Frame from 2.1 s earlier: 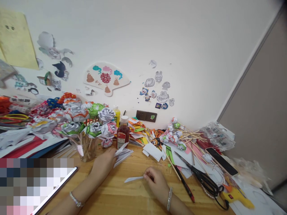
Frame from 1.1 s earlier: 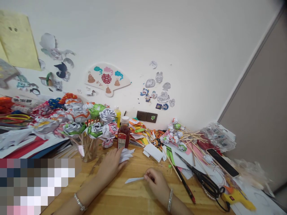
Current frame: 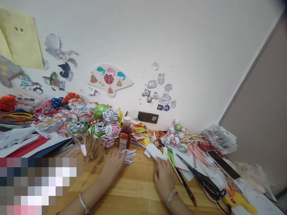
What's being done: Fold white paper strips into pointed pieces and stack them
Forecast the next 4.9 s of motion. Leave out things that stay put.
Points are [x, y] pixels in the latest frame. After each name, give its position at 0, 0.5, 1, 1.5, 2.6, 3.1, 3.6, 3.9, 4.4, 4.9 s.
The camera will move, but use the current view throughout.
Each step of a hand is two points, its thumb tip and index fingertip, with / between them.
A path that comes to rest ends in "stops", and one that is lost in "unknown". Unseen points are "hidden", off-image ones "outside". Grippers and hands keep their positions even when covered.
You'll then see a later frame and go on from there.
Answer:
white paper strip: [155, 152] [155, 153] [156, 154] [140, 164] [137, 169] [138, 167] [140, 171] [141, 170] [140, 171] [141, 173]
left hand: [126, 161]/[128, 153] [131, 167]/[133, 167] [140, 174]/[143, 169] [142, 170]/[147, 165] [140, 167]/[139, 165] [139, 168]/[138, 163] [142, 170]/[139, 171] [142, 173]/[140, 171] [142, 167]/[139, 172] [142, 168]/[138, 174]
right hand: [158, 171]/[156, 157] [161, 166]/[157, 159] [160, 164]/[156, 164] [146, 176]/[142, 177] [140, 181]/[141, 179] [146, 173]/[148, 176] [147, 172]/[147, 173] [148, 170]/[149, 175] [147, 172]/[148, 175] [146, 175]/[147, 177]

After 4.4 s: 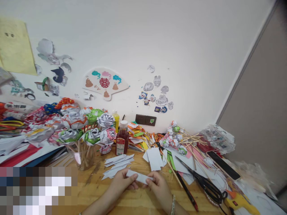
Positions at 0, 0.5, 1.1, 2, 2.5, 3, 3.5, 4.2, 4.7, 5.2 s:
white paper strip: [139, 177] [140, 180] [142, 189] [148, 202] [149, 200] [142, 182] [140, 177] [140, 176] [139, 175] [136, 174]
left hand: [140, 174]/[138, 179] [141, 174]/[137, 181] [145, 184]/[140, 190] [144, 188]/[141, 202] [142, 189]/[144, 194] [138, 175]/[138, 181] [137, 171]/[136, 176] [133, 166]/[134, 170] [144, 179]/[145, 188] [141, 176]/[141, 178]
right hand: [146, 178]/[147, 181] [145, 182]/[146, 183] [141, 188]/[144, 196] [139, 200]/[144, 201] [141, 196]/[145, 202] [143, 186]/[144, 196] [144, 182]/[148, 188] [146, 181]/[150, 188] [143, 189]/[146, 194] [141, 193]/[142, 190]

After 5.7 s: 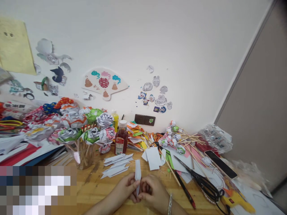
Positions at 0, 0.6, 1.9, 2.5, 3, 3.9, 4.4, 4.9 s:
left hand: [141, 180]/[141, 184] [143, 183]/[140, 185] [145, 188]/[144, 187] [143, 181]/[145, 192] [142, 181]/[145, 193] [138, 179]/[145, 194] [139, 179]/[145, 195] [144, 199]/[146, 197]
right hand: [137, 198]/[141, 190] [137, 202]/[141, 192] [140, 187]/[145, 192] [141, 186]/[146, 193] [141, 188]/[146, 193] [140, 190]/[146, 194] stops

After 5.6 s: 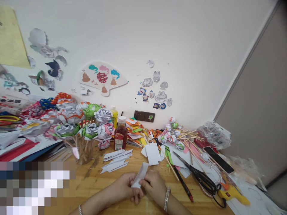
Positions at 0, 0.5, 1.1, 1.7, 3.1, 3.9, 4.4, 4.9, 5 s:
white paper strip: [140, 176] [142, 172] [136, 178] [138, 190] [142, 190] [144, 198] stops
left hand: [144, 192]/[144, 189] [142, 179]/[140, 184] [137, 168]/[131, 173] [140, 170]/[136, 179] [138, 172]/[137, 180] [143, 180]/[140, 186] [142, 184]/[140, 187] [142, 179]/[140, 188] [143, 179]/[140, 188]
right hand: [139, 181]/[141, 186] [151, 168]/[146, 171] [143, 177]/[141, 172] [143, 181]/[138, 176] [145, 177]/[137, 172] [142, 180]/[143, 184] stops

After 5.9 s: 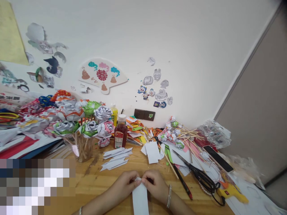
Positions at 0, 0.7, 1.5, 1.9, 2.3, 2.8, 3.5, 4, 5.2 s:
white paper strip: [140, 198] [140, 195] [139, 172] [137, 168] [140, 167] stops
left hand: [143, 180]/[138, 187] [142, 178]/[138, 183] [143, 175]/[140, 181] [139, 169]/[138, 173] [141, 171]/[138, 175] [143, 178]/[144, 175] [143, 182]/[144, 176] [138, 181]/[143, 173] [137, 167]/[133, 170]
right hand: [142, 179]/[142, 185] [142, 178]/[143, 183] [145, 172]/[146, 175] [145, 178]/[140, 176] [141, 179]/[139, 181] [143, 177]/[142, 176] [142, 178]/[141, 176] [145, 172]/[143, 171] [152, 168]/[154, 157]

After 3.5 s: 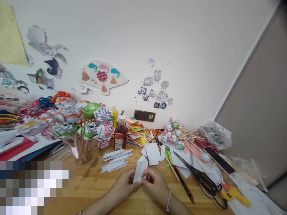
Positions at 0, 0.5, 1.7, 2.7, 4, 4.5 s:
white paper strip: [141, 170] [140, 170] [141, 171] [144, 188] [145, 195] [144, 196]
left hand: [143, 184]/[145, 178] [138, 183]/[143, 175] [137, 169]/[133, 172] [142, 176]/[139, 185] [142, 183]/[141, 185] [141, 180]/[140, 184]
right hand: [143, 181]/[142, 179] [146, 175]/[143, 174] [153, 170]/[154, 159] [144, 177]/[141, 174] [144, 177]/[143, 182] [143, 177]/[143, 186]

